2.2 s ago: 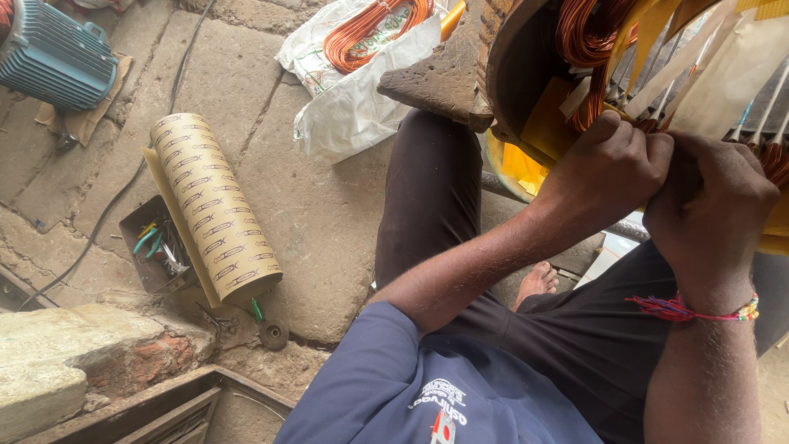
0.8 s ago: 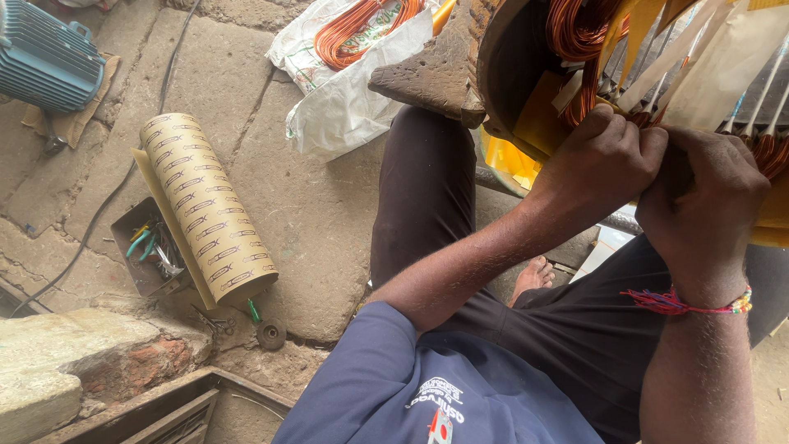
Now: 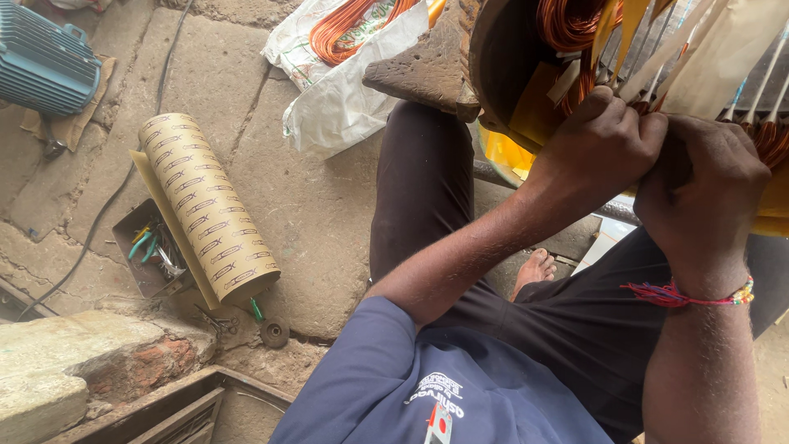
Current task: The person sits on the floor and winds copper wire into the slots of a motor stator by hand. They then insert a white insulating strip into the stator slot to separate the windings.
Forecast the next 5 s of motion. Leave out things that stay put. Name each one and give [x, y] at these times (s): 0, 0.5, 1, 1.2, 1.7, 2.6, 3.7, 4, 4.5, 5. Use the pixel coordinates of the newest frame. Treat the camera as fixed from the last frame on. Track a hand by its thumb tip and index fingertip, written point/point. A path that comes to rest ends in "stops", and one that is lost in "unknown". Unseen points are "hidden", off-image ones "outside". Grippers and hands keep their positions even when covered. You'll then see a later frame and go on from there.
left hand: [635, 132]/[634, 131] [638, 137]/[634, 134] [638, 136]/[636, 133] [638, 138]/[635, 134] [641, 136]/[639, 126] [642, 145]/[641, 137] [639, 141]/[636, 129] [647, 143]/[641, 133] [637, 142]/[632, 135] [626, 164]/[617, 156]
right hand: [665, 160]/[666, 136] [662, 157]/[663, 134] [668, 157]/[666, 137] [668, 157]/[666, 135] [668, 159]/[662, 137] [670, 158]/[663, 123] [632, 157]/[636, 127] [628, 160]/[634, 125] [613, 161]/[616, 124] [606, 171]/[610, 133]

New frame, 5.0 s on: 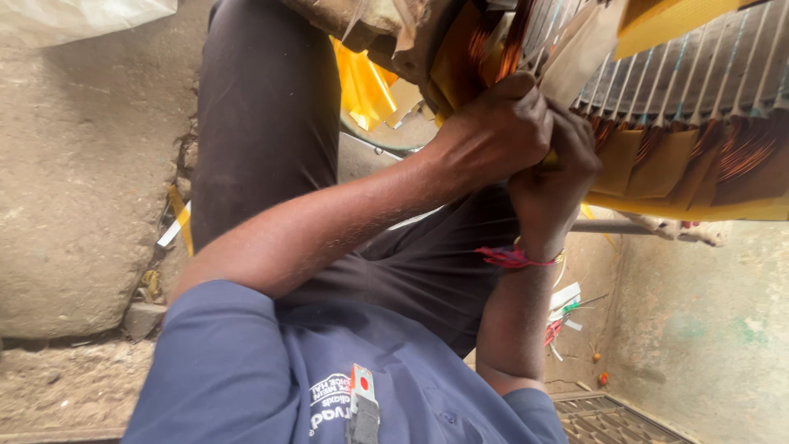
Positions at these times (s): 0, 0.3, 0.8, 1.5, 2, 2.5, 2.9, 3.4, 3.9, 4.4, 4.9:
left hand: [530, 130]/[523, 120] [527, 125]/[521, 115] [534, 121]/[528, 106] [536, 115]/[530, 108] [535, 115]/[530, 106] [536, 114]/[529, 106] [530, 123]/[525, 112] [538, 120]/[530, 111] [527, 124]/[517, 107] [515, 135]/[499, 135] [514, 138]/[497, 139]
right hand: [527, 136]/[539, 99] [520, 131]/[536, 95] [515, 129]/[539, 95] [525, 134]/[539, 104] [524, 131]/[535, 105] [523, 129]/[535, 104] [517, 135]/[537, 99] [514, 132]/[537, 99] [525, 139]/[540, 97] [512, 133]/[530, 106] [502, 126]/[522, 106]

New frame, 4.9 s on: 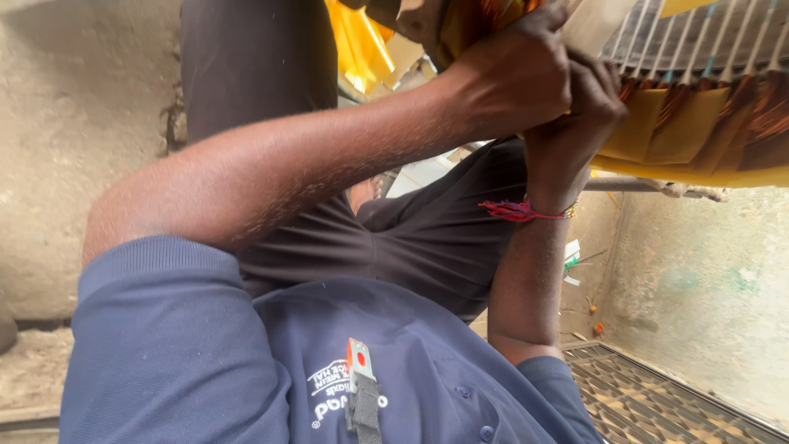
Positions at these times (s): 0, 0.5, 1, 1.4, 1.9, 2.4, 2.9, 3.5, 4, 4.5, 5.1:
left hand: [536, 91]/[517, 92] [532, 93]/[511, 93] [523, 95]/[527, 64] [536, 97]/[543, 69] [546, 103]/[549, 67] [541, 92]/[527, 85] [532, 91]/[516, 83] [530, 98]/[521, 77] [528, 130]/[535, 96] [543, 114]/[522, 99] [528, 104]/[514, 90]
right hand: [529, 75]/[551, 52] [530, 71]/[546, 54] [534, 82]/[545, 66] [549, 84]/[555, 71] [561, 91]/[560, 68] [544, 87]/[556, 66] [538, 78]/[549, 57] [534, 86]/[548, 69] [543, 128]/[547, 118] [543, 105]/[552, 78] [533, 89]/[545, 74]

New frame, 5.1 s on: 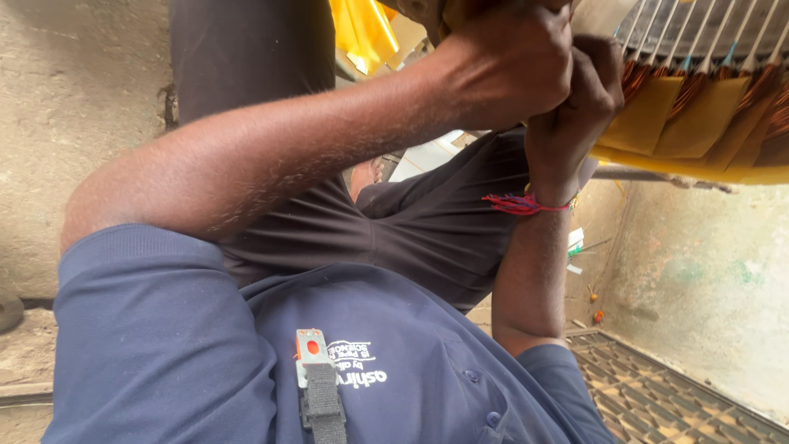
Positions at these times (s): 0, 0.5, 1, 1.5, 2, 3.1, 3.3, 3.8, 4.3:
left hand: [533, 81]/[518, 66] [531, 81]/[521, 75] [515, 93]/[503, 82] [522, 84]/[522, 57] [539, 73]/[532, 42] [537, 87]/[528, 65] [537, 83]/[529, 67] [534, 79]/[525, 66] [534, 84]/[514, 69]
right hand: [536, 63]/[550, 47] [540, 58]/[550, 44] [533, 71]/[543, 59] [547, 73]/[550, 57] [548, 63]/[550, 41] [538, 47]/[548, 36] [537, 49]/[546, 38] [546, 46]/[548, 37] [542, 53]/[547, 44]

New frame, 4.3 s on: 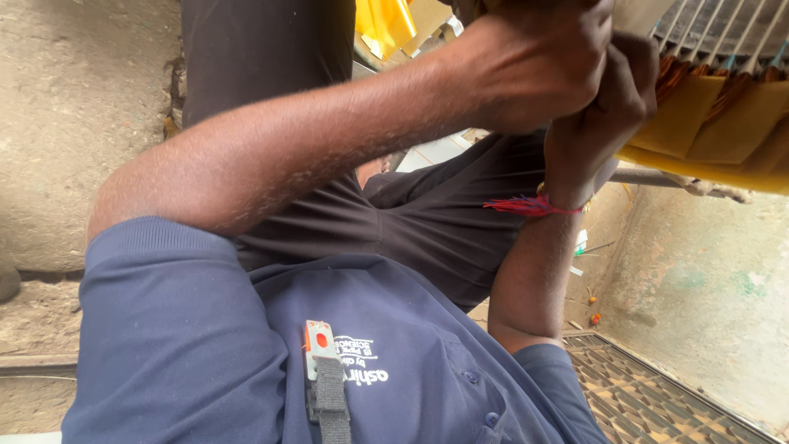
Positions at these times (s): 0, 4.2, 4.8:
wide off-white insulating sheet: [639, 15] [685, 77] [652, 25]
left hand: [565, 88]/[546, 71] [663, 111]/[670, 82] [636, 100]/[619, 79]

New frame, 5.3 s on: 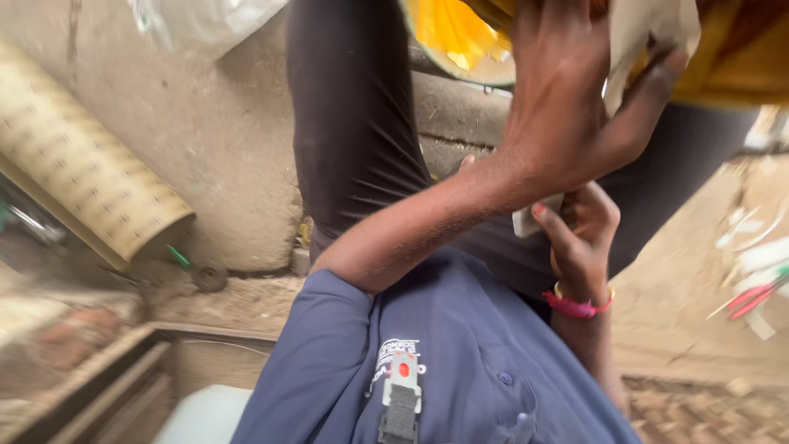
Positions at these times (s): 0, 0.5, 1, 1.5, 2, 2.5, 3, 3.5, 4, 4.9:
wide off-white insulating sheet: [647, 31] [466, 26] [700, 15] [750, 19] [747, 20] [748, 43] [704, 49] [701, 49] [673, 64] [603, 125]
narrow white insulating strip: [533, 218] [541, 133] [550, 77] [564, 67] [560, 70] [554, 76] [500, 58] [527, 62] [514, 61] hidden
left hand: [651, 68]/[633, 33] [523, 105]/[529, 71] [685, 101]/[664, 82] [725, 93]/[716, 50] [711, 93]/[712, 56] [710, 104]/[726, 57] [707, 67]/[702, 37] [702, 59]/[700, 33] [689, 80]/[680, 69] [628, 223]/[629, 159]
right hand: [537, 206]/[544, 182] [540, 212]/[544, 202] [540, 212]/[552, 185] [563, 148]/[565, 114] [571, 133]/[554, 119] [576, 119]/[556, 104] [587, 105]/[569, 84] [557, 92]/[539, 64] [590, 41]/[564, 14] outside

